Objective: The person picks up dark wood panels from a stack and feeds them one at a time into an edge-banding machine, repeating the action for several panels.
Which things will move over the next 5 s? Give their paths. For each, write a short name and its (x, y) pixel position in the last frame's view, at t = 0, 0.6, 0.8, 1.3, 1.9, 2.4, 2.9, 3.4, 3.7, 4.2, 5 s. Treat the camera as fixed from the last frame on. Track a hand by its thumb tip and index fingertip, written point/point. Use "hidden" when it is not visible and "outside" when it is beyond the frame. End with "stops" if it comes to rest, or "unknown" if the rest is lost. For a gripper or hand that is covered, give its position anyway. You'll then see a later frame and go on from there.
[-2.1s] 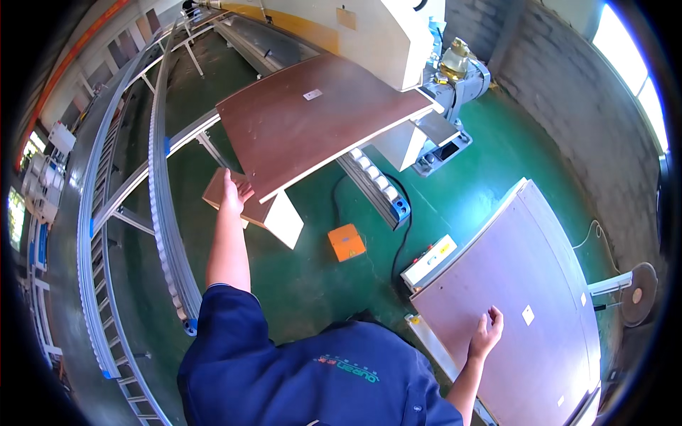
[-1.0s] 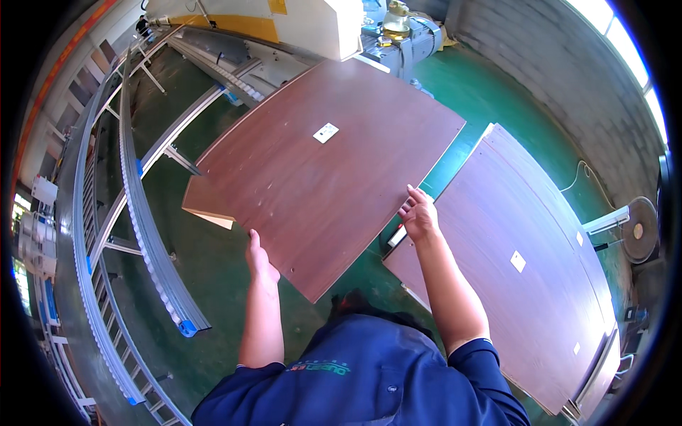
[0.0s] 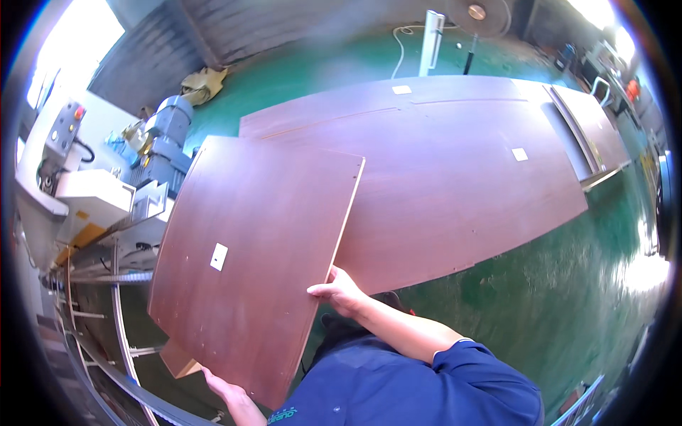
dark wood panel with white label: (243, 256) (420, 190) (467, 193) (502, 181) (519, 172) (519, 163) (518, 164) (522, 165) (524, 166) (524, 165) (268, 276)
left hand: (199, 364)/(209, 352) (273, 234)/(288, 234) (330, 208)/(343, 212) (397, 197)/(359, 193) (460, 217)/(448, 195) (464, 211)/(457, 190) (466, 209)/(461, 191) (466, 208)/(461, 190) (466, 210)/(462, 192) (466, 209)/(461, 192) (258, 348)/(261, 348)
right hand: (309, 288)/(309, 271) (467, 271)/(473, 251) (499, 273)/(507, 257) (538, 260)/(538, 262) (545, 229)/(555, 231) (547, 219)/(558, 222) (547, 219)/(558, 220) (547, 219)/(559, 219) (548, 219)/(559, 220) (547, 215)/(558, 217) (434, 261)/(440, 249)

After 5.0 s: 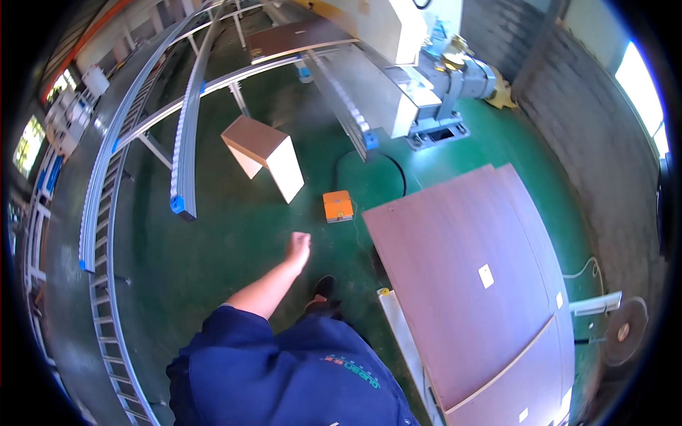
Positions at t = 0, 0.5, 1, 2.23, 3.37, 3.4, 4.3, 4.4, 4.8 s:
dark wood panel with round stickers: (298, 38) (298, 38) (298, 38) (351, 107) (425, 212) (429, 215) (460, 279) (460, 278) (477, 286)
left hand: (307, 233)/(306, 235) (256, 172)/(262, 182) (245, 113)/(250, 124) (265, 133)/(273, 140) (278, 129)/(282, 140) (285, 127)/(289, 138) (422, 183)/(408, 177) (419, 187)/(405, 172) (429, 198)/(420, 187)
right hand: (429, 376)/(437, 376) (385, 320)/(385, 316) (404, 264)/(404, 257) (409, 172)/(411, 174) (394, 281)/(401, 274) (394, 287)/(402, 280) (391, 346)/(387, 347) (403, 362)/(403, 364) (423, 375)/(421, 380)

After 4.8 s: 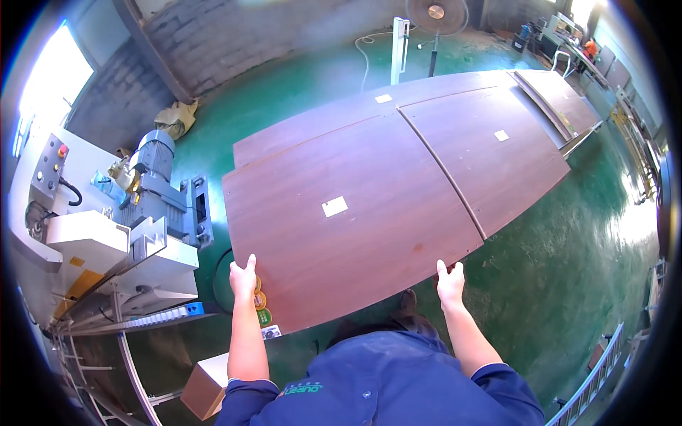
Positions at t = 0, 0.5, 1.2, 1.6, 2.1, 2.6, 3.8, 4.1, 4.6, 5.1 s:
left hand: (252, 256)/(241, 261) (253, 252)/(243, 257) (250, 250)/(240, 256) (250, 248)/(234, 256) (241, 250)/(235, 257) (320, 376)/(321, 379) (340, 369)/(344, 372) (329, 360)/(330, 361) (332, 365)/(331, 366) (333, 370)/(335, 371)
right hand: (440, 263)/(446, 263) (442, 259)/(450, 261) (440, 256)/(452, 258) (439, 255)/(452, 256) (441, 255)/(447, 256) (439, 334)/(444, 336) (362, 283)/(361, 279) (365, 270)/(364, 265) (413, 281)/(414, 276) (407, 284)/(410, 278)

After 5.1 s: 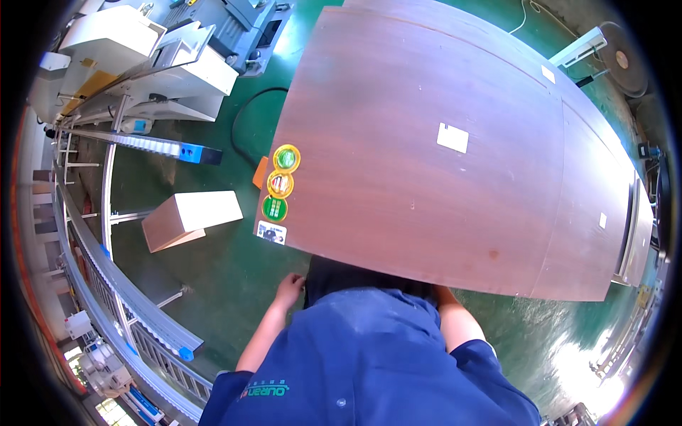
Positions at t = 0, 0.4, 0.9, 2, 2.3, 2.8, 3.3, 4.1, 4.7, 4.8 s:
left hand: (302, 278)/(302, 278) (299, 276)/(300, 278) (299, 271)/(299, 271) (293, 301)/(298, 303) (222, 268)/(237, 251) (136, 410)/(97, 372) (129, 305)/(129, 249) (109, 342)/(80, 291) (157, 353)/(89, 275) (90, 319)/(66, 250)
right hand: (429, 251)/(434, 245) (429, 252)/(435, 246) (446, 165)/(439, 141) (243, 298)/(216, 280) (200, 295)/(168, 262) (181, 266)/(182, 265) (199, 353)/(156, 333) (212, 377)/(158, 320) (183, 318)/(151, 236) (204, 360)/(164, 285)

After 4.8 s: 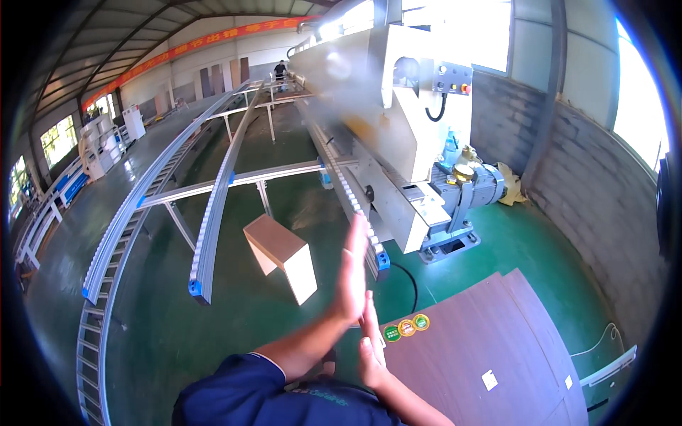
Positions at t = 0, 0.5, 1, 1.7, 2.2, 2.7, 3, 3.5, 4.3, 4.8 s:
left hand: (345, 249)/(361, 215) (410, 327)/(414, 275) (412, 333)/(420, 293) (399, 307)/(408, 270) (396, 299)/(406, 269) (394, 294)/(406, 268) (410, 325)/(428, 305) (404, 319)/(418, 297) (411, 339)/(427, 313) (412, 336)/(426, 313)
right hand: (373, 337)/(370, 296) (433, 316)/(437, 278) (436, 311)/(438, 276) (395, 333)/(399, 290) (399, 332)/(403, 293) unknown

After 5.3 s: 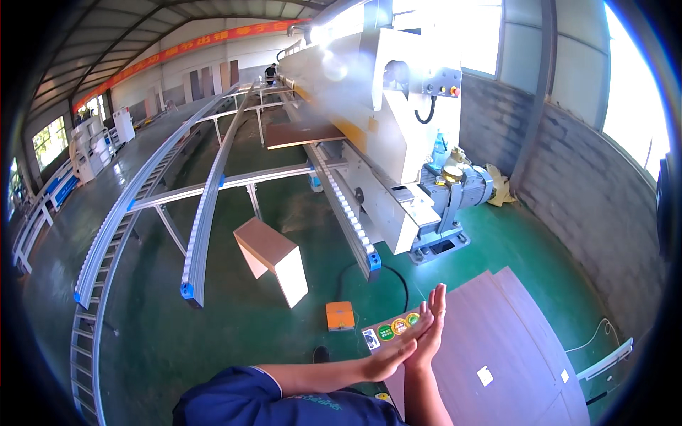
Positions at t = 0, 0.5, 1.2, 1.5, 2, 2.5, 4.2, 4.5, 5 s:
dark wood panel with white label: (303, 133) (303, 133) (303, 133) (303, 133) (303, 133) (303, 133) (371, 227) (408, 302) (458, 416)
left hand: (413, 334)/(424, 304) (409, 327)/(420, 307) (388, 291)/(395, 271) (417, 351)/(433, 327) (324, 273)/(341, 281) (249, 290)/(260, 299) (279, 255)/(284, 267) (283, 271)/(291, 278) (293, 308)/(306, 312)
right hand: (444, 311)/(442, 286) (435, 314)/(437, 288) (394, 331)/(392, 300) (450, 312)/(446, 290) (360, 344)/(347, 335) (364, 329)/(358, 323) (325, 345)/(338, 339) (328, 371)/(342, 364) (343, 415)/(357, 406)

